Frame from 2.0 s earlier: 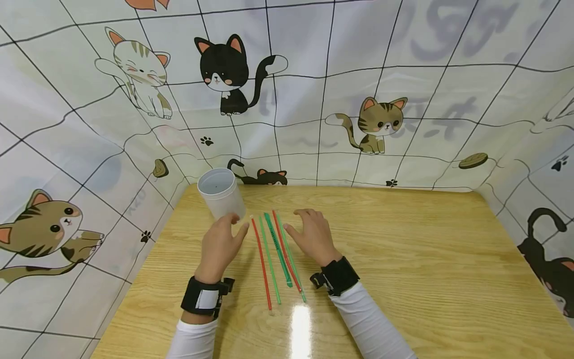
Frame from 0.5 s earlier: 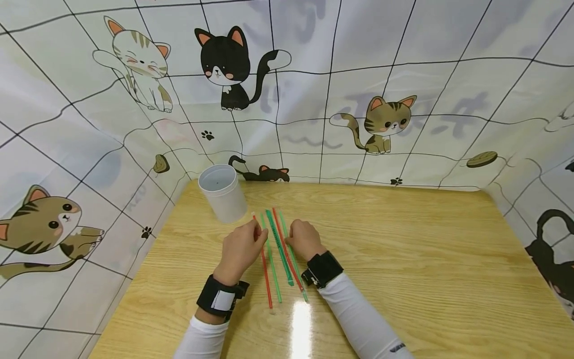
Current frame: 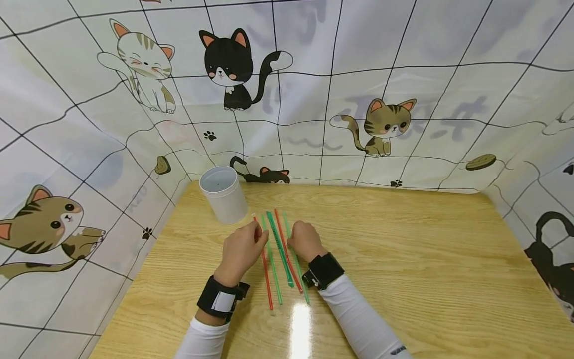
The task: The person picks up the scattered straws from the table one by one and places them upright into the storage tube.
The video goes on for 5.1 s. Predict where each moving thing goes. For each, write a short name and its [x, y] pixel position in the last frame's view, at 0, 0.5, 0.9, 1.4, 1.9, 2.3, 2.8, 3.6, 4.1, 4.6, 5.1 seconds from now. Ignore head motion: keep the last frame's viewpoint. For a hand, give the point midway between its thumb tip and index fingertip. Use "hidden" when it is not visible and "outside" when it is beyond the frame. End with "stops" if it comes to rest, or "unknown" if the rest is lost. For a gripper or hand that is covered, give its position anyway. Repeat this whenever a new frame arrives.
light green straw: [294, 254] [298, 238] [297, 216] [299, 211] [302, 208] [304, 203] [306, 200] [300, 198] [292, 193] [283, 183] [272, 166]
left hand: [266, 238] [268, 238] [277, 238] [295, 238] [297, 245] [296, 245] [289, 237] [271, 218] [257, 194] [250, 179] [242, 168]
right hand: [295, 243] [297, 225] [299, 207] [303, 203] [304, 201] [308, 200] [309, 199] [304, 196] [295, 194] [283, 185] [274, 167]

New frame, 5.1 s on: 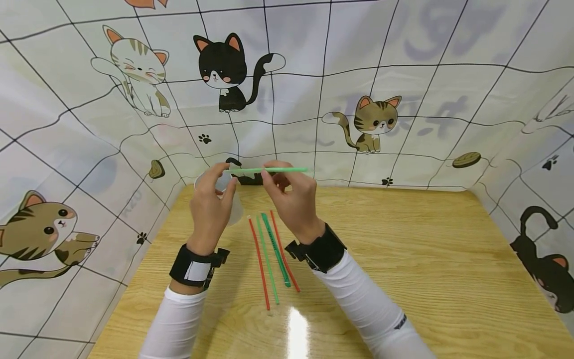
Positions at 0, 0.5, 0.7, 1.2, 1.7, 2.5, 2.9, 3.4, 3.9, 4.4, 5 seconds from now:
light green straw: [265, 171] [248, 155] [242, 152] [229, 154] [224, 163] [225, 178] [226, 178] [226, 181] stops
left hand: [236, 172] [234, 177] [233, 179] [231, 183] [230, 185] [229, 185] [231, 186] [227, 188] [227, 188] [233, 188] [249, 199]
right hand: [267, 171] [250, 155] [244, 153] [230, 154] [226, 164] [229, 180] [230, 182] [230, 188] [228, 188] [251, 176] [271, 177]

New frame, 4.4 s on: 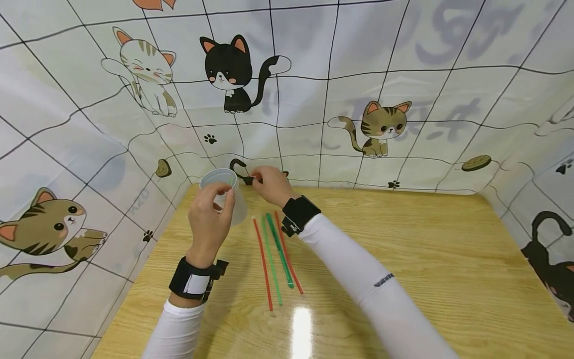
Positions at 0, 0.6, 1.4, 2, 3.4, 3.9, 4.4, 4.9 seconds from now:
red straw: [265, 263] [265, 263] [265, 263] [265, 263] [262, 261] [264, 250] [268, 234] [250, 220]
left hand: [234, 190] [250, 201] [249, 220] [257, 216] [260, 246] [261, 238] [266, 225] [248, 213]
right hand: [254, 178] [273, 180] [283, 210] [295, 208] [295, 210] [293, 212] [292, 213] [275, 229]

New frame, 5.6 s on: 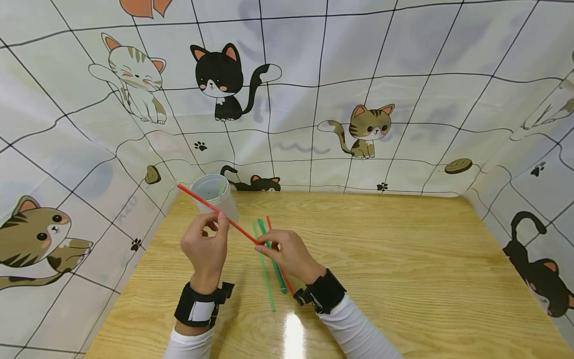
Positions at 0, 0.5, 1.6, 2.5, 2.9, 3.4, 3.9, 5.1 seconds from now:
red straw: [222, 216] [219, 217] [199, 209] [196, 186] [194, 194] [213, 174] [212, 169] [209, 182]
left hand: [224, 217] [219, 213] [200, 205] [202, 182] [200, 185] [209, 167] [206, 161] [208, 176]
right hand: [259, 248] [258, 246] [240, 218] [210, 199] [213, 197] [232, 178] stops

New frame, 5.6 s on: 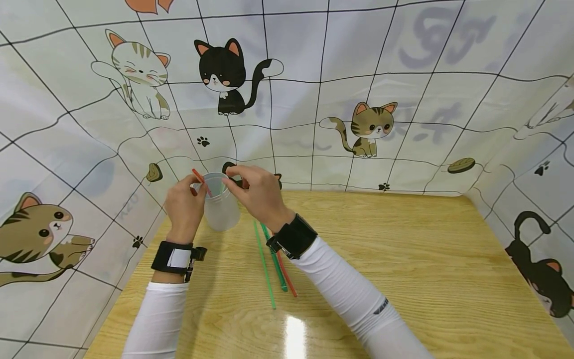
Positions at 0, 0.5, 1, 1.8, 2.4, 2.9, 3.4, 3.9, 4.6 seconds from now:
red straw: [206, 187] [208, 190] [208, 192] [219, 190] stops
left hand: [206, 182] [208, 187] [210, 190] [210, 183] [236, 207] [240, 212] stops
right hand: [228, 178] [228, 177] [229, 177] [257, 187] [269, 211] [280, 213] [285, 210] [287, 208] [280, 228]

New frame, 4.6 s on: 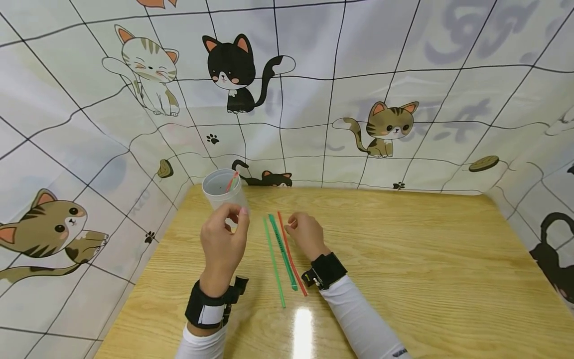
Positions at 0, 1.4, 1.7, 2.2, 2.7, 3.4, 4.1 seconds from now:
red straw: [290, 254] [282, 268] [285, 266] [296, 232] [299, 208] [314, 192] [321, 188]
left hand: [246, 214] [235, 223] [236, 221] [247, 211] [250, 212] [251, 213] [272, 215]
right hand: [290, 226] [290, 249] [292, 248] [297, 227] [296, 206] [311, 197] [316, 194]

